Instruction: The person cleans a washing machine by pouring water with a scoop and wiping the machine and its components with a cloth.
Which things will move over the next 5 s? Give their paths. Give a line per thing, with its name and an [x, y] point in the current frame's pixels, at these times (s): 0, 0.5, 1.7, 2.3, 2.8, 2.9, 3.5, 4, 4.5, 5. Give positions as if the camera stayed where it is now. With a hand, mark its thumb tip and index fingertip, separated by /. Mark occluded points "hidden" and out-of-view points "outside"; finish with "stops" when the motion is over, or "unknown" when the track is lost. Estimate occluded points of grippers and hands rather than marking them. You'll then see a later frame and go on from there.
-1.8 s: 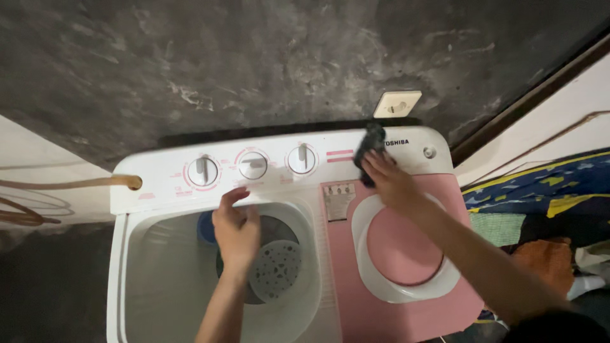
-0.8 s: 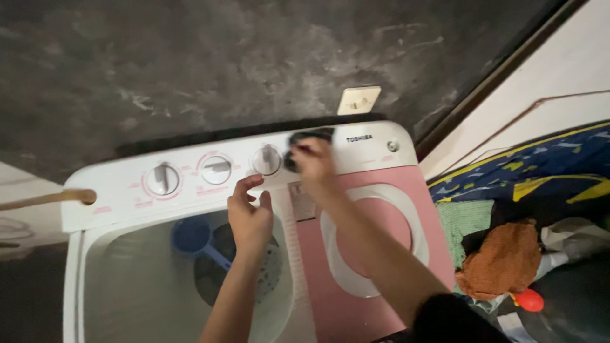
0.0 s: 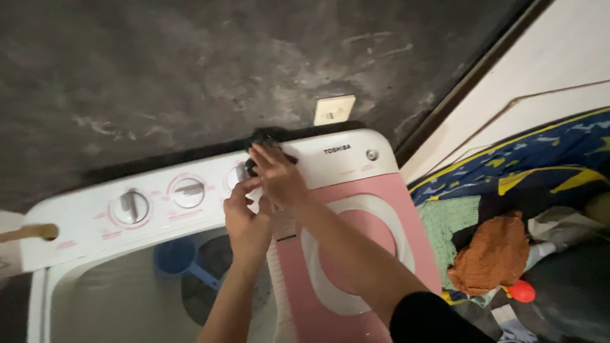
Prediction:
dark cleaning cloth: [267, 150] [380, 156] [394, 183] [340, 131] [348, 143] [369, 143] [375, 150] [369, 149] [297, 149] [389, 184]
left hand: [263, 199]/[258, 182] [289, 199]/[284, 185] [306, 196]/[305, 179] [283, 206]/[279, 191] [276, 192]/[272, 176] [282, 194]/[277, 177] [275, 198]/[269, 183] [277, 202]/[273, 188] [272, 199]/[266, 182] [307, 199]/[304, 182]
right hand: [271, 166]/[266, 152] [385, 162]/[386, 150] [397, 197]/[397, 179] [332, 145]/[329, 128] [331, 168]/[345, 142] [356, 158]/[371, 137] [382, 166]/[374, 149] [366, 170]/[365, 165] [284, 172]/[277, 147] [394, 205]/[391, 186]

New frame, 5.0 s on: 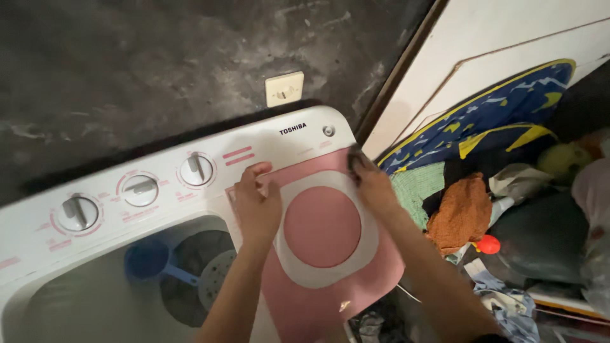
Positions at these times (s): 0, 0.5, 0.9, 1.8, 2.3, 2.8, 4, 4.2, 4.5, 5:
dark cleaning cloth: [355, 160] [381, 143] [353, 152] [249, 171] [260, 218] [377, 233] [356, 179] [338, 172] [301, 176] [337, 190]
left hand: [271, 183]/[265, 167] [263, 183]/[256, 169] [253, 194]/[247, 180] [215, 215]/[205, 200] [233, 226]/[227, 210] [252, 234]/[251, 218] [229, 257]/[227, 238] [221, 264]/[221, 242] [221, 260]/[220, 240] [208, 267]/[205, 246]
right hand: [361, 180]/[356, 162] [409, 141]/[392, 133] [352, 163]/[364, 142] [267, 187]/[259, 169] [278, 248]/[264, 228] [384, 258]/[381, 233] [359, 200]/[362, 179] [344, 191]/[343, 174] [306, 205]/[302, 184] [328, 213]/[333, 192]

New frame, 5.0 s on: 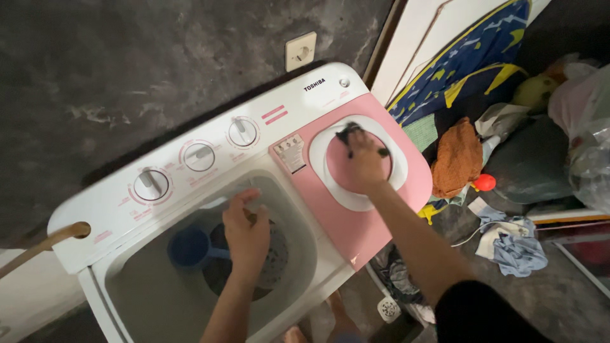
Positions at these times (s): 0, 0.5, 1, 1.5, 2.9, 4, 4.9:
dark cleaning cloth: [353, 136] [330, 173] [366, 152] [315, 178] [372, 189] [345, 214] [405, 177]
left hand: [263, 211]/[257, 194] [282, 207]/[277, 190] [272, 206]/[268, 188] [298, 188]/[291, 173] [332, 175]/[323, 158] [298, 209]/[286, 197] [333, 180]/[324, 169]
right hand: [349, 158]/[349, 138] [346, 190]/[328, 173] [357, 171]/[361, 166] [318, 202]/[322, 182] [366, 211]/[382, 182] [347, 248]/[341, 213] [403, 202]/[414, 169]

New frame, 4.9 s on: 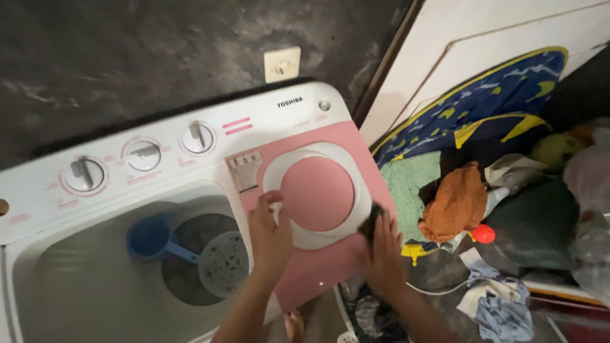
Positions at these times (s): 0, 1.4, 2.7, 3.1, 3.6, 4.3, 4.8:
dark cleaning cloth: [372, 222] [283, 280] [312, 296] [245, 208] [277, 267] [270, 193] [243, 202]
left hand: [284, 212]/[279, 198] [264, 227]/[258, 212] [222, 242]/[214, 230] [217, 248]/[209, 237] [218, 252]/[211, 241] [214, 254]/[206, 240] [233, 241]/[227, 229]
right hand: [365, 249]/[382, 217] [282, 319]/[300, 271] outside/[316, 294] [235, 246]/[249, 198] [283, 315]/[281, 268] [253, 230]/[272, 190] [238, 243]/[240, 203]

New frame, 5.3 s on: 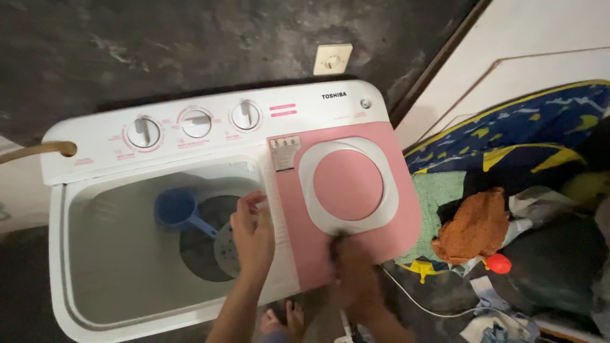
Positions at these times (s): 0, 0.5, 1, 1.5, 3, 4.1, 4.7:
dark cleaning cloth: [337, 245] [328, 160] [302, 231] [182, 224] [89, 308] [50, 310] [129, 266]
blue plastic water scoop: [178, 210] [178, 210] [178, 210] [178, 210] [194, 205] outside [201, 197]
left hand: [265, 210]/[262, 197] [238, 223]/[232, 210] [158, 277]/[154, 264] [185, 235]/[179, 233] [95, 298]/[93, 290] [15, 307]/[39, 295] [95, 247]/[117, 245]
right hand: [329, 279]/[341, 244] [320, 192]/[327, 160] [302, 229]/[304, 221] [189, 210]/[191, 214] [217, 223]/[231, 221] outside [225, 246]/[238, 252]

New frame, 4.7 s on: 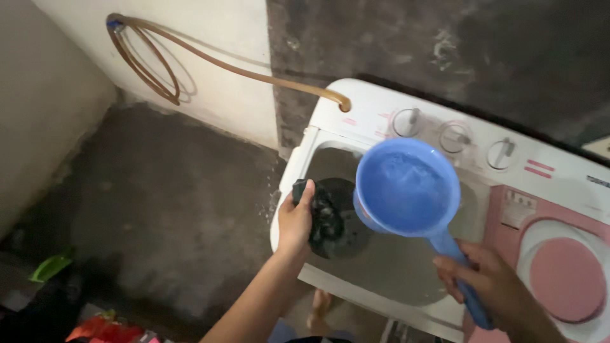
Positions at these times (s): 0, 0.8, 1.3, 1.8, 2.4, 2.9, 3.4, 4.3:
dark cleaning cloth: [320, 214] [347, 227] [342, 204] [330, 208] [372, 199] [334, 210] [351, 205] [345, 219]
blue plastic water scoop: [410, 193] [340, 216] [331, 220] [336, 218] [348, 219] [336, 214] [347, 219] [339, 213]
left hand: [309, 184]/[314, 189] [348, 225]/[346, 224] [348, 214]/[340, 201] [339, 226]/[343, 208] [372, 205]/[366, 190] [324, 221]/[324, 212] [348, 192]/[338, 194] [353, 224]/[344, 218]
right hand: [437, 259]/[440, 271] [364, 261]/[369, 265] [356, 248]/[359, 251] [364, 258]/[368, 260] [368, 244]/[374, 249] [366, 255]/[374, 261] [365, 251]/[371, 256] [366, 256]/[373, 261]

